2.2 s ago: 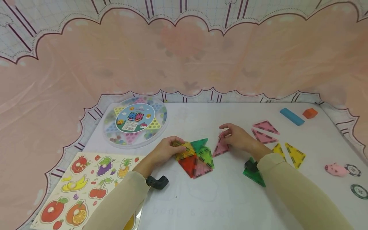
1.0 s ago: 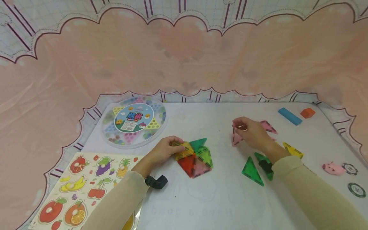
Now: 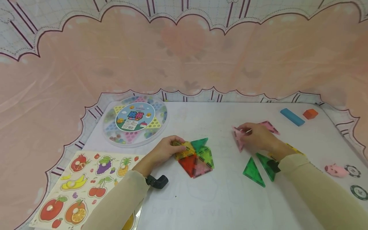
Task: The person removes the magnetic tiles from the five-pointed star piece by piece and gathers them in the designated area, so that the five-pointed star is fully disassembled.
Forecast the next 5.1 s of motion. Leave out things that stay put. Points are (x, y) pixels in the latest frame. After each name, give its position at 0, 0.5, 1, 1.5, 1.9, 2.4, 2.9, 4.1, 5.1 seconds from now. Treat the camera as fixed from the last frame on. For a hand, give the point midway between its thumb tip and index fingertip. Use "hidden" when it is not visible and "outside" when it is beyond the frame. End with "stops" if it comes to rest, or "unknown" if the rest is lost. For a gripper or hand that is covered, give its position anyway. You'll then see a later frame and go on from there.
teal triangular magnetic tile: (200, 144) (200, 144) (200, 144) (200, 144) (200, 144) (200, 144) (198, 144) (197, 141) (201, 136)
right hand: (234, 133) (238, 134) (243, 134) (242, 134) (223, 135) (206, 140) (199, 144) (192, 139) (197, 136)

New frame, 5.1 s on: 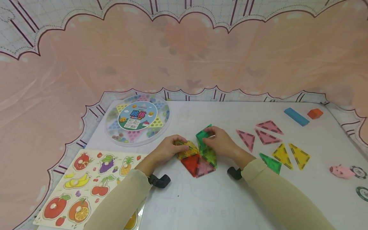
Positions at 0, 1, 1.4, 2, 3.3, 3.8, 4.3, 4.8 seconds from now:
teal triangular magnetic tile: (204, 136) (207, 134) (220, 135) (233, 141) stops
right hand: (199, 135) (205, 134) (218, 133) (230, 139) (230, 143) stops

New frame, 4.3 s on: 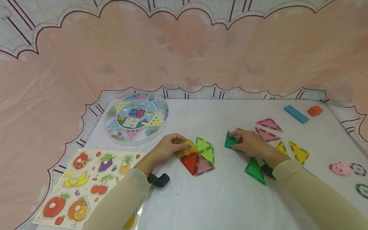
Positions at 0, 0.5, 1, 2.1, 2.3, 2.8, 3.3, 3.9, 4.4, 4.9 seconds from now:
yellow triangular magnetic tile: (188, 148) (188, 148) (188, 148) (186, 150) (186, 150) (186, 149) (188, 147) (186, 146) (189, 140) (206, 127)
right hand: (226, 141) (227, 140) (220, 145) (191, 167) (191, 167) (190, 165) (193, 150) (184, 146) (190, 141) (206, 129)

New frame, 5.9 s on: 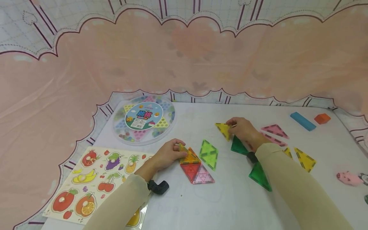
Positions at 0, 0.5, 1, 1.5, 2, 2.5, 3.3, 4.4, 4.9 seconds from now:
right hand: (223, 127) (226, 127) (217, 140) (206, 156) (206, 159) (206, 162) (202, 163) stops

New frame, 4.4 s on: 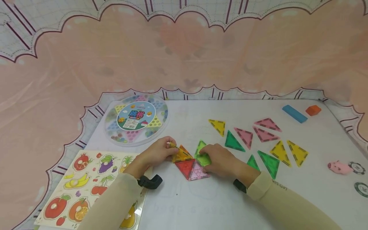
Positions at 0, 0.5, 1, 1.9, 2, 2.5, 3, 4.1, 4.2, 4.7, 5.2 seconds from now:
yellow triangular magnetic tile: (175, 149) (180, 151) (181, 140) (196, 131) (197, 130) (201, 129) (205, 132) stops
lime green triangular magnetic tile: (201, 148) (201, 148) (201, 148) (201, 148) (202, 148) (201, 148) (201, 148) (201, 149) (201, 149) (202, 150) (204, 154)
left hand: (174, 148) (174, 146) (176, 135) (191, 125) (191, 125) (194, 125) (197, 128) (189, 133) (188, 137) (185, 155) (185, 158)
right hand: (197, 162) (196, 162) (196, 162) (196, 162) (197, 162) (197, 162) (197, 162) (197, 162) (198, 162) (202, 164) (204, 169)

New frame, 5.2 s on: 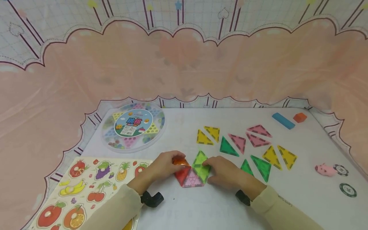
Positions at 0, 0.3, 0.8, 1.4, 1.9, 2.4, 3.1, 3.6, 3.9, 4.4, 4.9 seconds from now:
lime green triangular magnetic tile: (200, 158) (201, 161) (201, 166) (198, 169) (195, 171) (195, 171) (196, 171) (198, 172) (205, 168) (211, 158) (211, 157)
multicolored magnetic tile star assembly: (189, 174) (188, 178) (188, 182) (184, 185) (181, 189) (183, 191) stops
left hand: (182, 162) (182, 164) (181, 166) (182, 170) (180, 174) (182, 174) (179, 171) stops
right hand: (200, 172) (201, 175) (202, 170) (197, 166) (193, 169) (192, 168) (192, 166) (195, 163) (201, 158) (207, 148) (205, 152)

